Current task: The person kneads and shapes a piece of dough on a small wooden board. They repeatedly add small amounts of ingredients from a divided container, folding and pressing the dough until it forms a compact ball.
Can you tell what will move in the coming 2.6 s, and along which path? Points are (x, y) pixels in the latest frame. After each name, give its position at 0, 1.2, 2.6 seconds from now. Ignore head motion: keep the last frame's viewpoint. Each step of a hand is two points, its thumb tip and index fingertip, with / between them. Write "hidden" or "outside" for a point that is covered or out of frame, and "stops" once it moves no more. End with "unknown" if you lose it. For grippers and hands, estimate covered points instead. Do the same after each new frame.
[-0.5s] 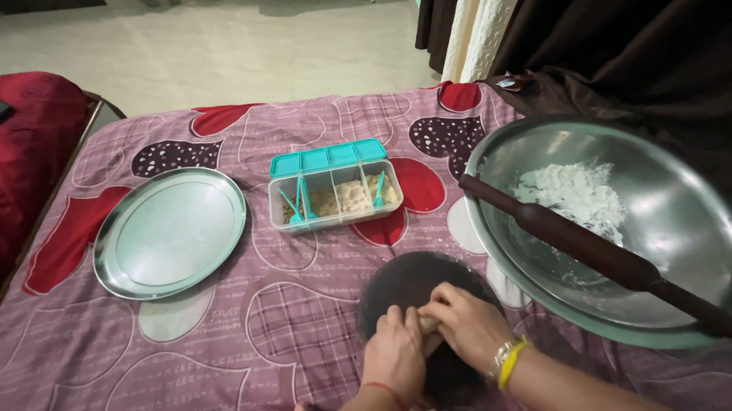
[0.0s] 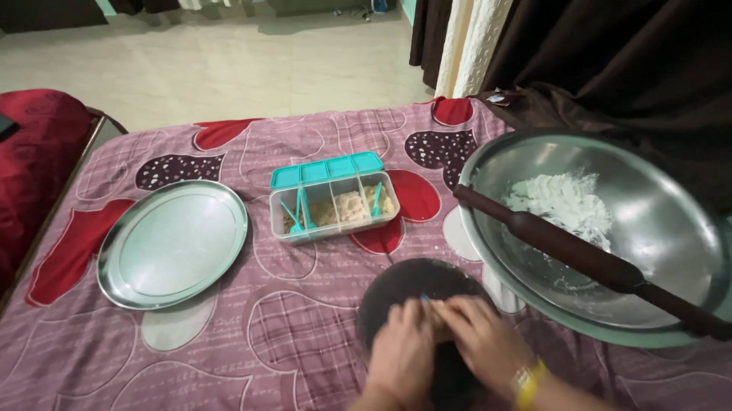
piece of pale dough: (439, 319) (465, 330) (394, 330)
left hand: (419, 333)/(417, 301) (455, 347)/(453, 328) (380, 325)/(377, 315)
right hand: (453, 330)/(436, 302) (477, 348)/(461, 313) (405, 321)/(396, 304)

